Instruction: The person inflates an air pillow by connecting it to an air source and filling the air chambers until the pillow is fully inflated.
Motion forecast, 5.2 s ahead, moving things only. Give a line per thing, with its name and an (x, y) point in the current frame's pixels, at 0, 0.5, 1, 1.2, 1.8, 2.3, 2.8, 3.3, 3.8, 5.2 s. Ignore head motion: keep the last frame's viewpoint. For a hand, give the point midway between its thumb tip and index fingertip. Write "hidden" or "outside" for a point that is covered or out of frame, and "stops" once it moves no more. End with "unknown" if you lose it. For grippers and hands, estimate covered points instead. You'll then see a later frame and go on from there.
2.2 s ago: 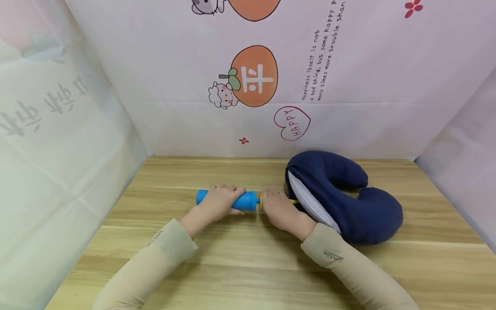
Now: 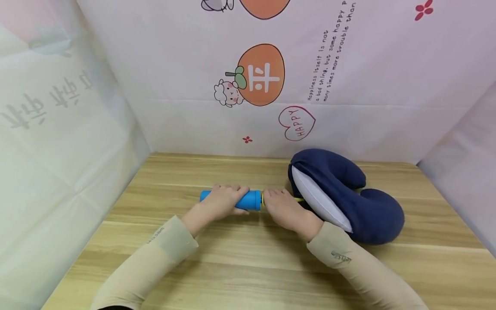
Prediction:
blue and yellow hand air pump: (250, 200) (241, 197) (233, 198) (239, 198) (255, 202) (255, 201) (252, 200) (253, 199) (249, 197) (258, 206)
navy U-shaped inflatable neck pillow: (341, 197) (348, 194) (353, 194) (352, 195) (345, 198) (346, 198) (343, 196) stops
left hand: (253, 204) (242, 201) (234, 201) (240, 202) (257, 205) (259, 203) (258, 202) (259, 201) (255, 199) (276, 207)
right hand: (273, 202) (280, 202) (287, 202) (285, 203) (276, 204) (277, 201) (298, 195) (313, 192) (320, 188) (316, 194)

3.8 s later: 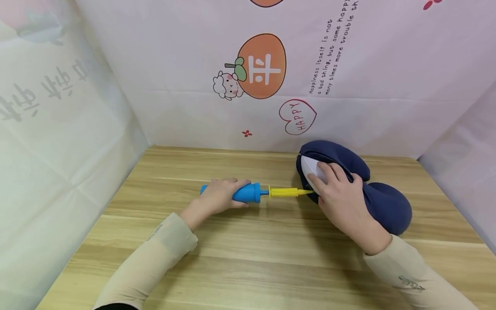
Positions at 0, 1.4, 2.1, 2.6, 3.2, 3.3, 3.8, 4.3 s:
blue and yellow hand air pump: (249, 193) (258, 202) (257, 204) (235, 196) (216, 196) (215, 196) (207, 192) (206, 190)
left hand: (255, 195) (276, 203) (272, 207) (250, 198) (232, 196) (231, 195) (229, 192) (275, 185)
right hand: (321, 184) (317, 190) (320, 195) (324, 191) (320, 191) (320, 191) (315, 193) (312, 192)

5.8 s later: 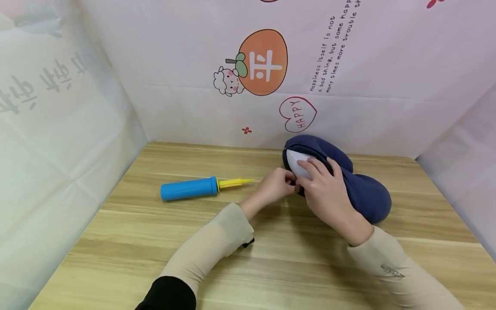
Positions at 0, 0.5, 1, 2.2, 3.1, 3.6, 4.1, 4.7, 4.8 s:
navy U-shaped inflatable neck pillow: (335, 179) (338, 179) (335, 173) (333, 170) (329, 168) stops
left hand: (303, 188) (304, 189) (307, 183) (303, 177) stops
right hand: (308, 184) (308, 181) (310, 174) (311, 169) (306, 167) (308, 158) (312, 153) (316, 148) (315, 149)

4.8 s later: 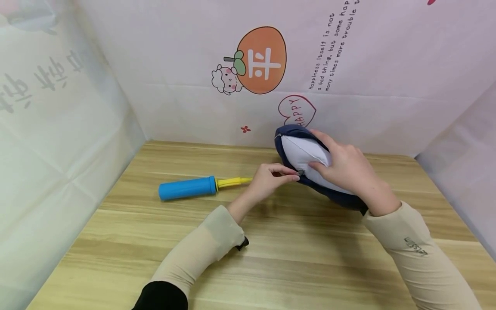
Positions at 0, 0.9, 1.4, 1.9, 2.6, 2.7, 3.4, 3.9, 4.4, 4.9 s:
navy U-shaped inflatable neck pillow: (327, 168) (324, 169) (324, 170) (321, 171) (323, 173) (323, 173) (322, 173) (322, 174) (319, 174) (317, 175)
left hand: (302, 176) (305, 177) (302, 177) (302, 180) (300, 182) (299, 183) (298, 184) (300, 184) (298, 187) (296, 187)
right hand: (315, 148) (313, 151) (313, 151) (309, 154) (312, 155) (311, 155) (309, 157) (309, 157) (303, 161) (302, 160)

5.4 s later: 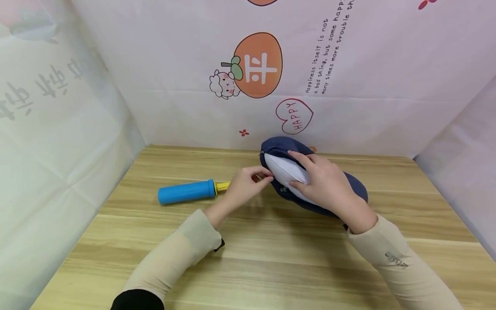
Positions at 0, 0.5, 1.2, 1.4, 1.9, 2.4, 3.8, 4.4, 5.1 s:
navy U-shaped inflatable neck pillow: (312, 177) (310, 179) (308, 183) (305, 188) stops
left hand: (278, 178) (262, 165) (265, 168) (265, 167) (262, 166) (262, 167) (259, 177) stops
right hand: (294, 168) (291, 173) (287, 184) (288, 191) (288, 174) (273, 168) unknown

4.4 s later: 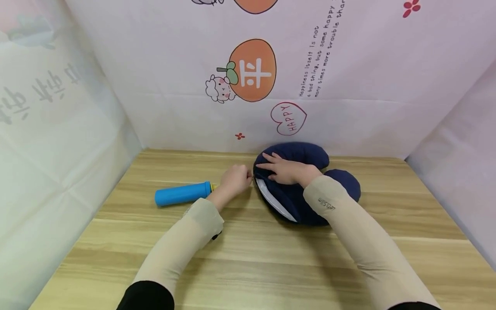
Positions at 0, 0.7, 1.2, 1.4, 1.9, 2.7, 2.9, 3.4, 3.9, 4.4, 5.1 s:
left hand: (255, 181) (254, 181) (257, 183) (258, 184) (259, 187) (257, 186) (257, 187) (257, 191) (254, 188) (255, 192) (258, 199)
right hand: (268, 172) (287, 193) (287, 193) (287, 192) (286, 192) (273, 197) (271, 194) (270, 194) (267, 189) stops

